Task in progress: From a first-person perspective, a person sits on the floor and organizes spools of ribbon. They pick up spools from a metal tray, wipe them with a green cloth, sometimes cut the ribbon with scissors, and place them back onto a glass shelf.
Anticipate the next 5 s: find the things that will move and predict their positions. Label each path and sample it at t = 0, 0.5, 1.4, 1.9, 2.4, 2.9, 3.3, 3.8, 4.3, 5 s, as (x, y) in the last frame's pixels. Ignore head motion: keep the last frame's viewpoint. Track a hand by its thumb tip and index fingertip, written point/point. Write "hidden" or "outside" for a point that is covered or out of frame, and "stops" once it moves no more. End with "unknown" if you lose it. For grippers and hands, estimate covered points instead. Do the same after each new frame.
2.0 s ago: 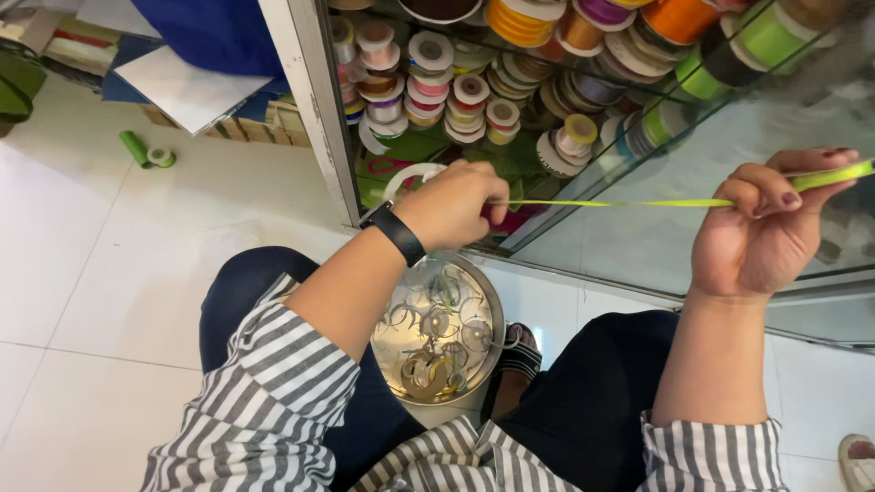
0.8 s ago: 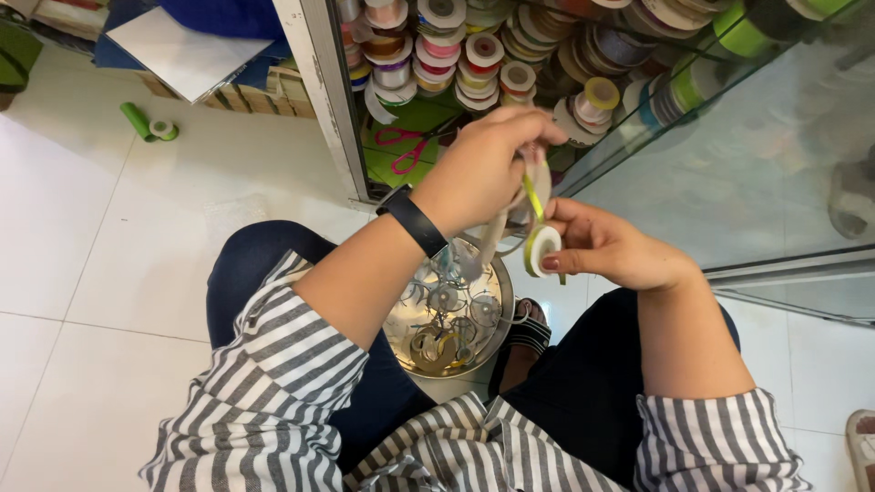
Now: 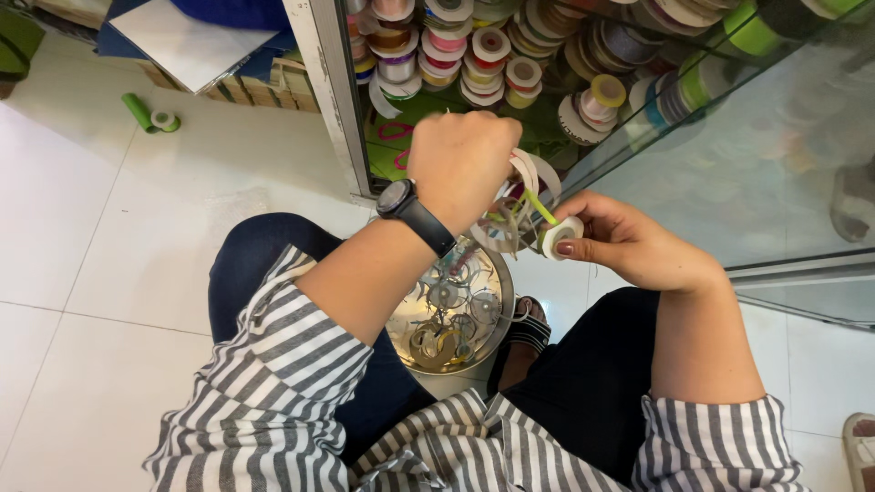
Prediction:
small white spool of lime-green ribbon: (562, 239) (571, 234) (656, 239) (578, 253) (625, 228) (622, 196) (636, 201) hidden hidden hidden
tangle of ribbon scraps and white paper rings: (514, 202) (504, 191) (518, 151) (538, 151) (534, 171) (550, 207) (557, 203) (572, 197) (578, 191) (583, 186)
pink-handled scissors: (401, 134) (401, 134) (401, 134) (401, 134) (401, 134) (401, 134) (430, 140) (466, 148) (500, 156) (560, 266)
left hand: (483, 166)/(490, 170) (515, 152)/(510, 159) (477, 87)/(470, 102) (536, 119)/(538, 131) (549, 121)/(551, 116) (450, 84)/(450, 82) (420, 143)/(414, 145) (409, 143)/(408, 154) (505, 212)/(452, 204) (535, 312)/(491, 333)
right hand: (565, 254)/(554, 235) (570, 250)/(558, 235) (666, 260)/(684, 244) (580, 270)/(548, 216) (638, 227)/(613, 221) (586, 196)/(598, 215) (593, 199)/(606, 216) (593, 181)/(597, 201) (600, 181)/(606, 196) (617, 174)/(610, 189)

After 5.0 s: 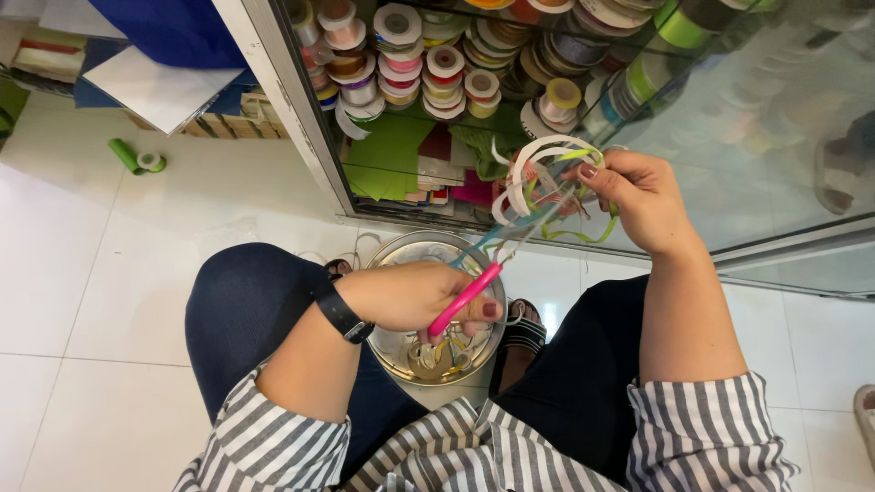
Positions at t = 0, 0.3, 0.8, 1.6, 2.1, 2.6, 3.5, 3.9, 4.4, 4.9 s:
small white spool of lime-green ribbon: hidden hidden hidden (554, 224) (577, 201) (574, 209) hidden hidden (597, 184) (532, 234)
tangle of ribbon scraps and white paper rings: (550, 187) (541, 196) (532, 212) (504, 223) (491, 203) (458, 246) (434, 296) stops
pink-handled scissors: (492, 269) (483, 244) (498, 235) (423, 170) (347, 143) (333, 137) (473, 151) (523, 23) (491, 156) (414, 168)
left hand: (506, 315)/(471, 339) (512, 279)/(486, 319) (523, 286)/(503, 308) (490, 222)/(475, 203) (445, 168)/(425, 161) (415, 174)/(394, 153) (518, 212)/(502, 184) (642, 124)/(613, 59) (530, 221)/(500, 200) (401, 181)/(388, 191)
right hand: (578, 173)/(575, 189) (569, 187)/(577, 207) (564, 199)/(568, 217) (510, 259)/(510, 205) (543, 211)/(546, 187) (604, 201)/(614, 188) unknown

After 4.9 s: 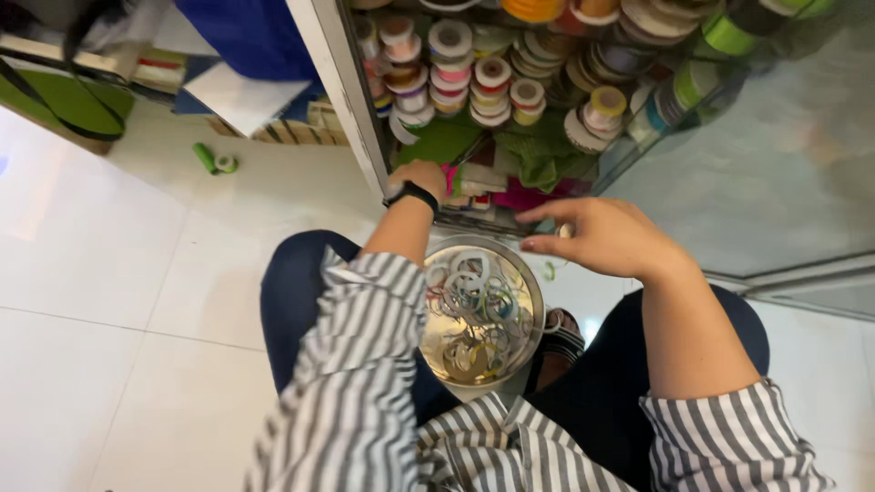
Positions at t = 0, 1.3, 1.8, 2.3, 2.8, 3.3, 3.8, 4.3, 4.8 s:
small white spool of lime-green ribbon: (563, 232) (559, 164) (547, 151) (545, 212) (575, 247) (591, 240) (566, 217) (566, 193) (556, 179)
pink-handled scissors: (454, 169) (441, 133) stops
left hand: (441, 183)/(429, 192) (550, 177)/(558, 152) (545, 160)/(554, 133) (542, 219)/(565, 190) (567, 263)/(592, 217) (581, 254)/(583, 217) (561, 210)/(568, 196) (574, 225)/(576, 155) (565, 194)/(562, 166)
right hand: (523, 248)/(526, 231) (604, 154)/(582, 150) (593, 164)/(595, 140) (573, 188)/(579, 165) (586, 185)/(608, 164) (580, 182)/(601, 171) (623, 231)/(573, 198) (571, 201)/(583, 188) (604, 179)/(591, 203)

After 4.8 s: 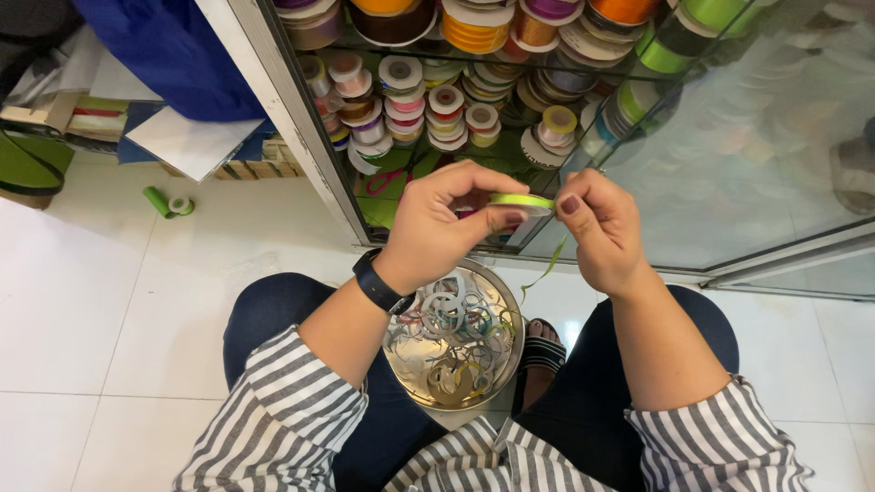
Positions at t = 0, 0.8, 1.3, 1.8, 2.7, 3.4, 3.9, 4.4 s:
small white spool of lime-green ribbon: (520, 205) (537, 206) (528, 200) (525, 199) (520, 207) (524, 203) (537, 204) (531, 201)
left hand: (530, 221)/(523, 195) (528, 225)/(524, 187) (515, 213)/(511, 190) (531, 227)/(525, 177) (529, 230)/(532, 181) (529, 234)/(527, 185) (521, 215)/(519, 188) (515, 210)/(520, 190)
right hand: (565, 200)/(556, 224) (535, 211)/(541, 200) (515, 226)/(531, 183) (534, 203)/(529, 195) (527, 213)/(535, 221) (532, 220)/(540, 209) (527, 211)/(527, 199) (529, 201)/(531, 178)

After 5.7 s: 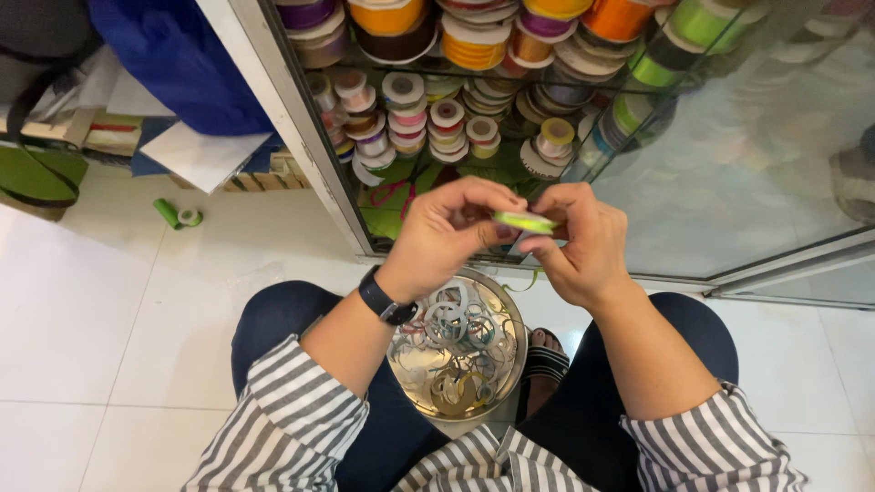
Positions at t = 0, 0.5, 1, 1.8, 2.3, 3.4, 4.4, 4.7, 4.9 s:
small white spool of lime-green ribbon: (525, 223) (527, 226) (520, 219) (527, 237) (518, 226) (510, 217) (514, 222) (517, 217) (510, 214)
left hand: (522, 235)/(518, 210) (519, 238)/(514, 215) (518, 231)/(524, 209) (508, 242)/(512, 225) (499, 229)/(504, 211) (509, 232)/(506, 212) (503, 235)/(507, 212) (512, 227)/(514, 203) (505, 224)/(503, 204)
right hand: (515, 249)/(543, 219) (524, 246)/(517, 198) (521, 223)/(518, 201) (556, 290)/(532, 224) (550, 242)/(533, 203) (551, 225)/(547, 222) (519, 246)/(520, 219) (526, 228)/(522, 211) (547, 216)/(539, 215)

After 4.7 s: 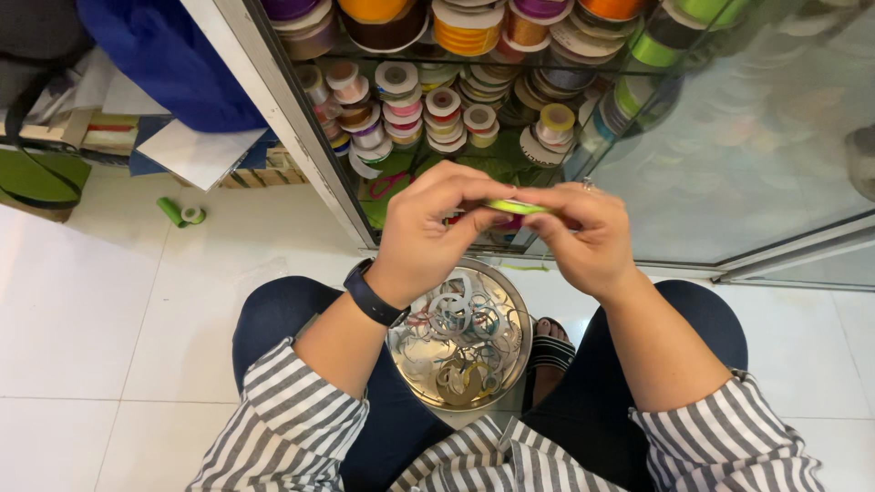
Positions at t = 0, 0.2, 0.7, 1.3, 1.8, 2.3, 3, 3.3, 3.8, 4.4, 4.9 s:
left hand: (511, 217)/(511, 192) (503, 214)/(500, 194) (502, 212)/(500, 191) (521, 229)/(513, 175) (507, 219)/(507, 199) (506, 237)/(502, 212) (509, 224)/(512, 206) (496, 211)/(495, 196) (502, 220)/(502, 198) (510, 225)/(509, 206) (505, 236)/(501, 213)
right hand: (525, 217)/(520, 200) (546, 204)/(539, 203) (552, 209)/(532, 181) (528, 216)/(528, 196) (546, 209)/(540, 194) (542, 230)/(533, 216) (533, 231)/(529, 183) (551, 205)/(540, 195) (559, 229)/(550, 185) (524, 231)/(528, 205) (546, 216)/(546, 224)

